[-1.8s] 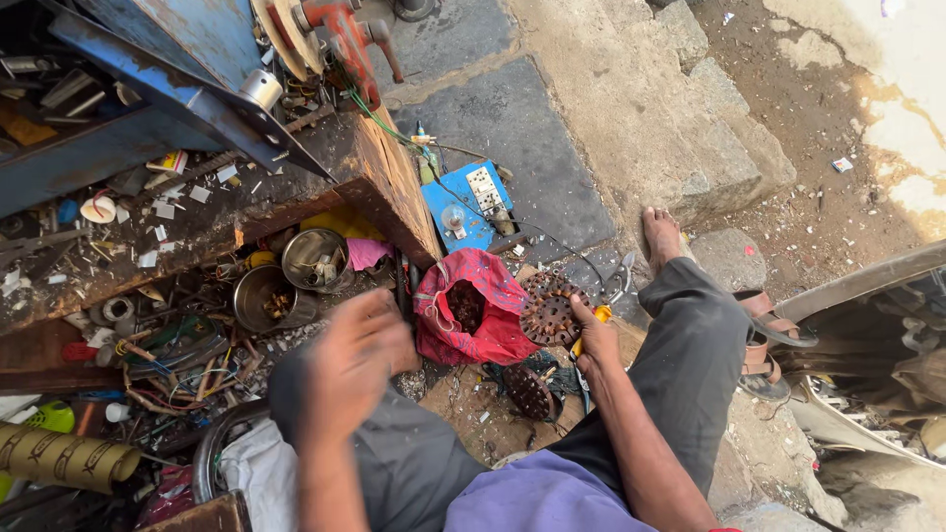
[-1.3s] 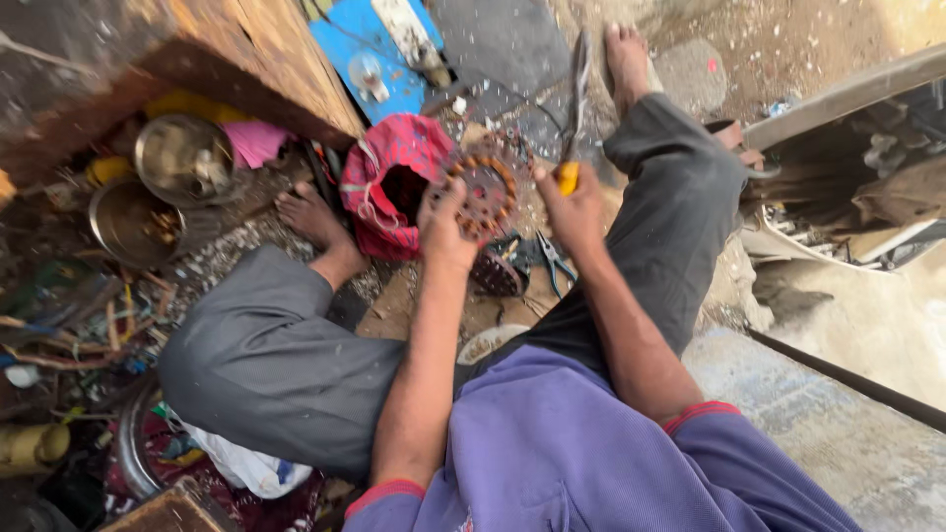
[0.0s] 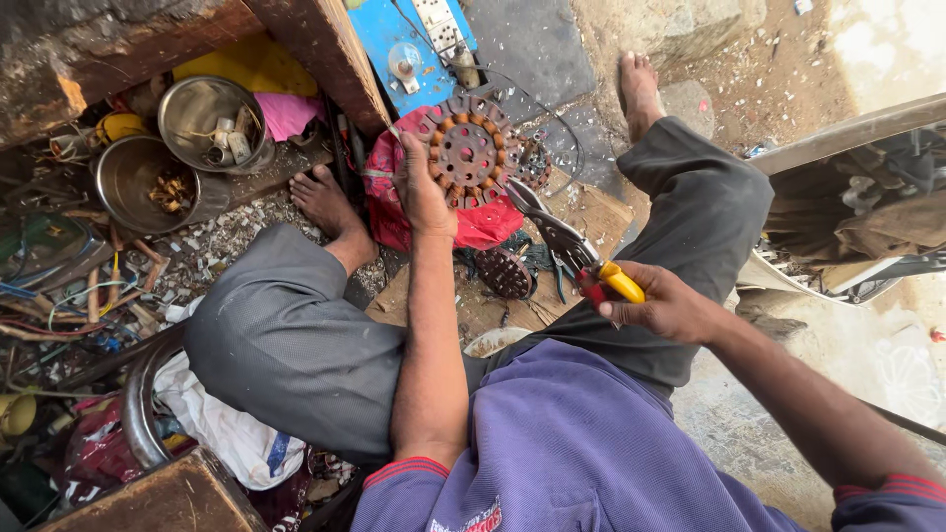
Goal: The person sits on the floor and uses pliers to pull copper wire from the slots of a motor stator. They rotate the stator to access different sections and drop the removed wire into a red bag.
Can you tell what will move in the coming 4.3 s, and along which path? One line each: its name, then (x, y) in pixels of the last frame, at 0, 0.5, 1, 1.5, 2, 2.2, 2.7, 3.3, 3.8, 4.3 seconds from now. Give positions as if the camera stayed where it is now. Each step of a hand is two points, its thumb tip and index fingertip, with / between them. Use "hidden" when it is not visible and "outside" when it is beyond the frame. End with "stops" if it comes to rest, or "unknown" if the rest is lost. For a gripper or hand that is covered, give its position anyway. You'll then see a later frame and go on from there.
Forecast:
round motor stator with copper windings: (466, 152) (488, 157) (499, 157) (536, 162) (542, 155) (529, 142) (513, 142) (482, 163) (459, 157) (490, 157)
pliers with yellow and red handles: (576, 256) (580, 240) (586, 252) (613, 247) (615, 247) (602, 227) (607, 230) (560, 251) (606, 206) (606, 238)
left hand: (406, 140)/(431, 130) (426, 138)/(456, 141) (439, 144)/(469, 139) (482, 143)/(510, 130) (477, 133)/(510, 122) (467, 127)/(492, 119) (455, 139)/(479, 132) (456, 125)/(482, 133) (414, 138)/(434, 140) (444, 129)/(467, 142)
right hand: (602, 314)/(590, 290) (600, 304)/(588, 275) (606, 312)/(592, 282) (616, 286)/(634, 268) (621, 296)/(627, 281) (609, 263)/(626, 249) (617, 275)/(625, 260) (588, 266)/(601, 252) (592, 253)/(603, 251) (632, 292)/(616, 265)

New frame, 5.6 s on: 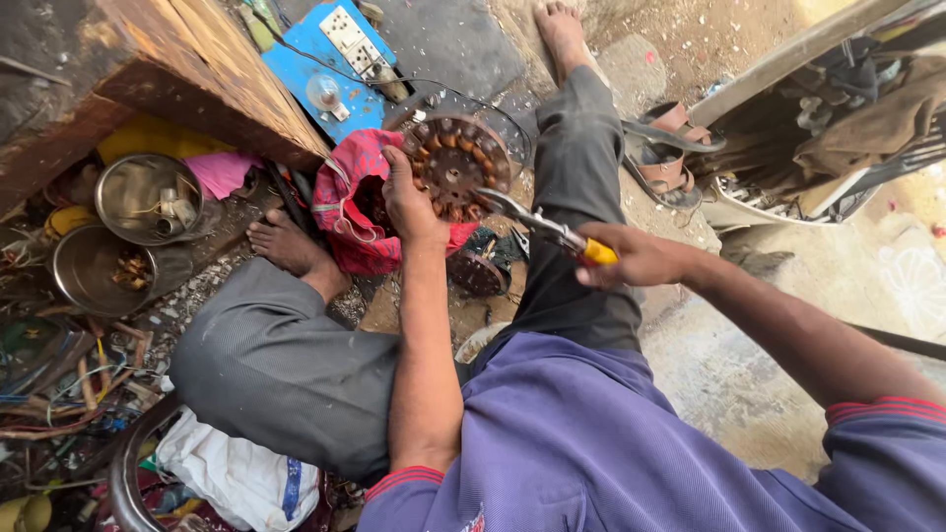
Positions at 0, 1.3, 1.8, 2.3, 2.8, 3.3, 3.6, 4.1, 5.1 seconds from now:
pliers with yellow and red handles: (562, 235) (548, 218) (557, 226) (557, 206) (539, 213) (550, 206) (546, 204) (547, 209) (551, 218)
left hand: (389, 154)/(420, 144) (396, 154)/(417, 139) (427, 139)/(440, 132) (406, 145)/(425, 139) (400, 138)/(418, 140) (379, 158)/(401, 142) (397, 152)/(410, 146) (382, 148)/(409, 156) (407, 147)/(426, 142)
right hand: (580, 279)/(581, 266) (572, 265)/(579, 247) (575, 253)/(590, 236) (585, 246)/(594, 227) (563, 232)/(583, 220) (575, 234)/(601, 213) (560, 229)/(581, 215) (564, 243)/(584, 233) (568, 245)/(589, 231)

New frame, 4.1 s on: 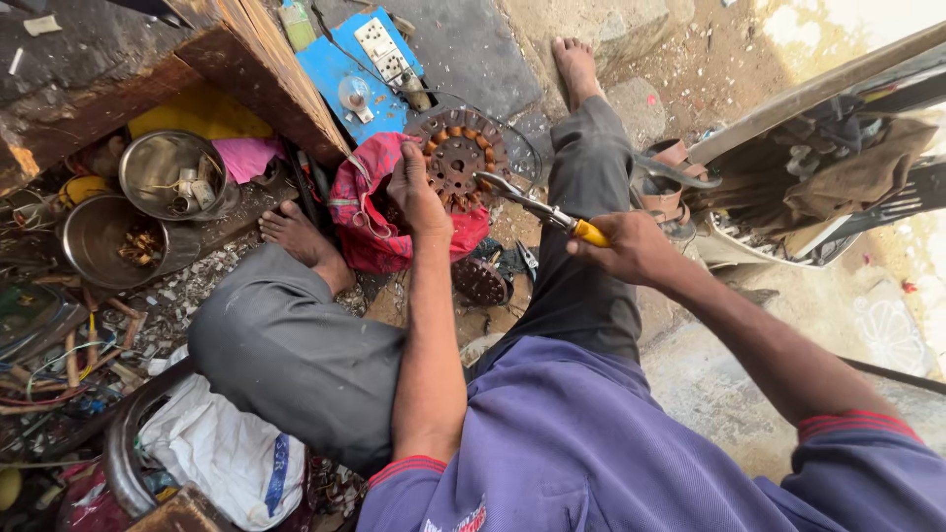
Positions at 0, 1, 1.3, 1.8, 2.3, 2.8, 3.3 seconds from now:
round motor stator with copper windings: (458, 161) (475, 175) (440, 171) (441, 159) (448, 163) (460, 178) (467, 188)
pliers with yellow and red handles: (556, 217) (557, 229) (551, 213) (606, 189) (573, 223) (574, 229) (564, 239)
left hand: (405, 145)/(429, 156) (426, 148)/(443, 146) (389, 167)/(413, 158) (382, 152)/(411, 136) (392, 147)/(416, 150) (410, 148)/(432, 151) (425, 148)/(440, 156)
right hand: (570, 250)/(589, 243) (572, 256)/(592, 245) (572, 243)/(593, 220) (605, 233)/(607, 236) (604, 277)/(594, 258) (607, 276)/(596, 260) (572, 270)/(591, 251)

